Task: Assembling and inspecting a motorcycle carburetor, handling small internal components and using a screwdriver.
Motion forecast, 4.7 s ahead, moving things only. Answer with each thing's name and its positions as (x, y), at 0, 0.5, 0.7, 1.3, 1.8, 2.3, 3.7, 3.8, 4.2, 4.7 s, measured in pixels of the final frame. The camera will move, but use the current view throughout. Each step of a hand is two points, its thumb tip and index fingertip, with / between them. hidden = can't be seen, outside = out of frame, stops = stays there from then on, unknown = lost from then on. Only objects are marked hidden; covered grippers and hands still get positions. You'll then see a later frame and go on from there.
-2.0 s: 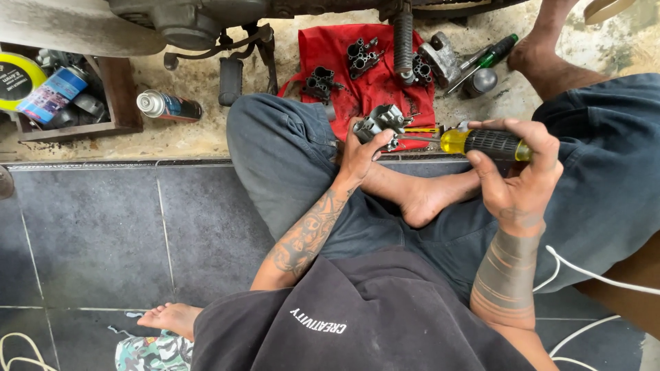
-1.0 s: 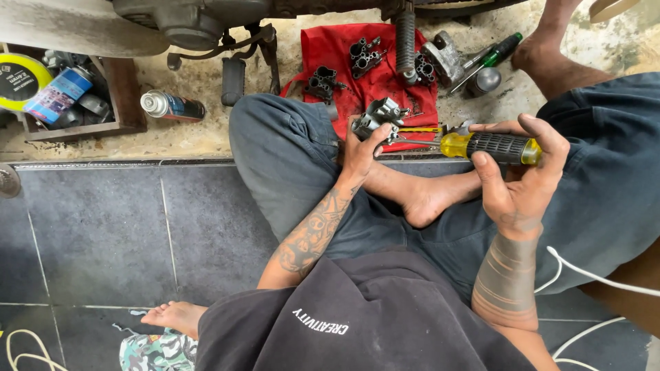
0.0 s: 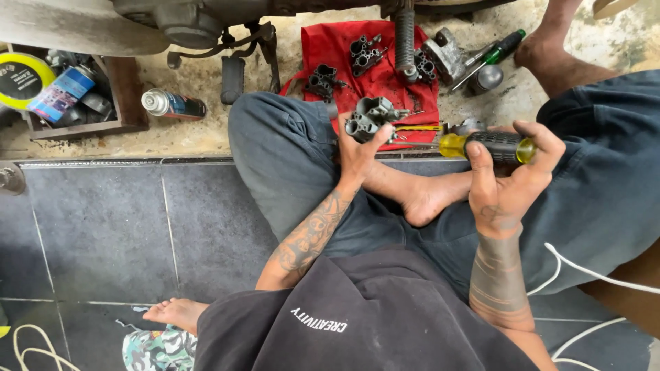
grey metal carburetor body: (372, 118) (338, 117) (345, 124) (353, 137) (353, 153) (373, 158) (358, 193) (353, 194) (355, 206) (345, 204)
yellow and black screwdriver: (465, 145) (410, 124) (408, 126) (403, 103) stops
left hand: (387, 129)/(359, 116) (356, 131)/(327, 115) (371, 145)/(331, 116) (393, 158)/(337, 116) (390, 174)/(333, 133) (408, 181)/(356, 137) (393, 214)/(341, 168) (387, 215)/(334, 170) (395, 227)/(336, 180) (383, 230)/(327, 181)
right hand: (475, 141)/(521, 126) (412, 107)/(431, 107) (415, 113)/(431, 102) (399, 156)/(400, 172) (409, 175)/(407, 190) (425, 187)/(423, 203) (388, 214)/(389, 224) (388, 215)/(396, 232) (397, 223)/(400, 249) (385, 226)/(369, 218)

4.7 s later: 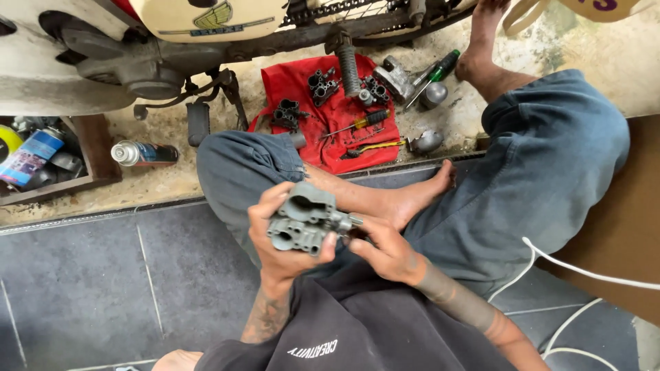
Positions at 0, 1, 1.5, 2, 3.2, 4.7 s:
grey metal carburetor body: (305, 218) (346, 191) (358, 210) (381, 217) (357, 205) (361, 208)
left hand: (343, 238)/(286, 199) (371, 206)/(327, 171) (388, 240)/(343, 189) (408, 248)/(369, 197) (376, 221)/(338, 186) (381, 227)/(343, 188)
right hand: (350, 236)/(336, 231) (412, 231)/(394, 247) (402, 238)/(400, 253) (421, 245)/(418, 260) (406, 255)/(404, 274) (395, 236)/(399, 249)

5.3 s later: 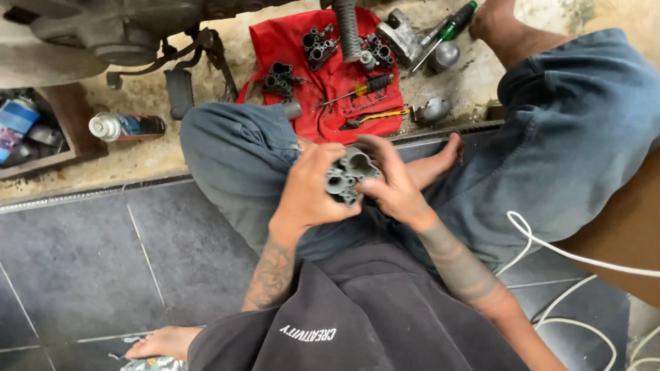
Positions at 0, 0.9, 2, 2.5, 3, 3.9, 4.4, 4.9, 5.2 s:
grey metal carburetor body: (351, 175) (359, 140) (416, 214) (426, 234) (397, 215) (290, 107) (292, 113) stops
left hand: (363, 198)/(344, 156) (338, 110)/(363, 111) (418, 282)/(434, 275) (414, 263)/(364, 188) (363, 186)/(424, 174) (257, 86)/(290, 80) (259, 93)/(276, 89) (251, 97)/(272, 95) (249, 96)/(272, 96)
right hand: (360, 183)/(361, 134) (418, 126)/(375, 106) (386, 265)/(444, 219) (414, 309)/(474, 239) (412, 264)/(433, 227) (380, 89)/(379, 84) (354, 103)/(359, 100) (357, 93)/(359, 91) (360, 88)/(356, 87)

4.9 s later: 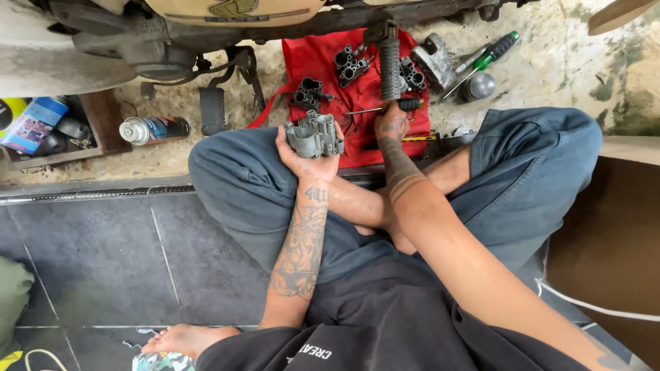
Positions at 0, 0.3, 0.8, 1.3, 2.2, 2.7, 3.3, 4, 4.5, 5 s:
grey metal carburetor body: (313, 136) (312, 139) (332, 148) (351, 151) (355, 153) (353, 154) (358, 119) (379, 122) stops
yellow-handled wire brush: (412, 138) (412, 138) (412, 138) (412, 138) (412, 138) (412, 138) (412, 138) (412, 138) (412, 141) (369, 123)
small metal adjustment screw: hidden hidden hidden (379, 166) (377, 166) (378, 165) (455, 138) (456, 138) (451, 125) (417, 140)
left hand: (281, 124)/(302, 120) (280, 123)/(301, 122) (302, 127)/(325, 125) (323, 130)/(346, 129) (327, 130)/(347, 130) (328, 132)/(342, 131) (352, 96)/(347, 109) (384, 138)/(385, 139) (398, 144)/(392, 137) (385, 146)/(380, 148)
right hand: (383, 113)/(385, 110) (386, 109)/(382, 108) (386, 158)/(383, 146) (384, 170)/(389, 161) (374, 169)/(378, 165) (377, 169)/(380, 163) (460, 141)/(466, 140) (458, 140)/(462, 138) (455, 126)/(459, 120) (417, 145)/(422, 136)

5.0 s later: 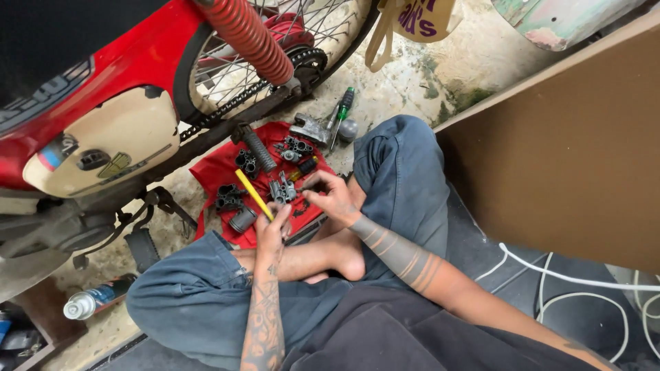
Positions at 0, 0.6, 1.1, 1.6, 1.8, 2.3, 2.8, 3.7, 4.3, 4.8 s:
yellow-handled wire brush: (256, 196) (260, 196) (288, 188) (308, 185) (321, 172) (316, 170) (322, 176) (309, 176) (318, 170) (312, 173)
small metal adjustment screw: (301, 190) (295, 203) (292, 204) (290, 205) (289, 205) (273, 192) (272, 188) (278, 193) stops
left hand: (288, 206)/(286, 209) (293, 200)/(295, 198) (302, 203)/(295, 200) (305, 207)/(297, 203) (300, 203)/(295, 198) (275, 198)/(265, 185) (272, 192)/(266, 180) (276, 193)/(274, 186) (273, 192)/(274, 183) (280, 194)/(277, 185)
right hand: (303, 193)/(303, 185) (294, 204)/(296, 201) (288, 200)/(295, 169) (307, 182)/(309, 165) (335, 164)/(347, 161) (348, 171)/(347, 166) (331, 200)/(322, 169) (317, 174)/(328, 175) (327, 166)/(336, 169) (320, 172)/(330, 171)

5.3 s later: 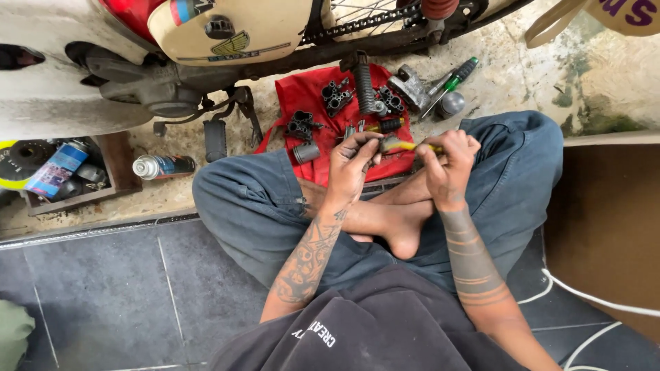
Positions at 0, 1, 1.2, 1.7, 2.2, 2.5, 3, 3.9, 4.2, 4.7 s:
yellow-handled wire brush: (415, 146) (414, 149) (418, 151) (417, 152) (417, 154) (420, 158) (422, 161) (421, 160) (429, 148) (436, 144)
small metal adjustment screw: (377, 145) (377, 149) (379, 148) (380, 149) (382, 152) (379, 153) (388, 162) (387, 158) stops
left hand: (375, 141)/(380, 134) (379, 148)/(374, 136) (381, 149)/(376, 139) (382, 148)/(374, 139) (382, 153)/(365, 131) (385, 157)/(373, 136) (386, 160)/(384, 152) (391, 162)/(381, 140) (391, 161)/(386, 145) (388, 159)/(386, 146)
right hand: (419, 147)/(422, 150) (419, 147)/(423, 153) (424, 149)/(428, 152) (424, 150)/(428, 155) (421, 151)/(426, 153) (425, 152)/(427, 155) (425, 154)/(423, 158) (426, 157)/(430, 160) (434, 148)/(439, 149) (440, 144)/(449, 145)

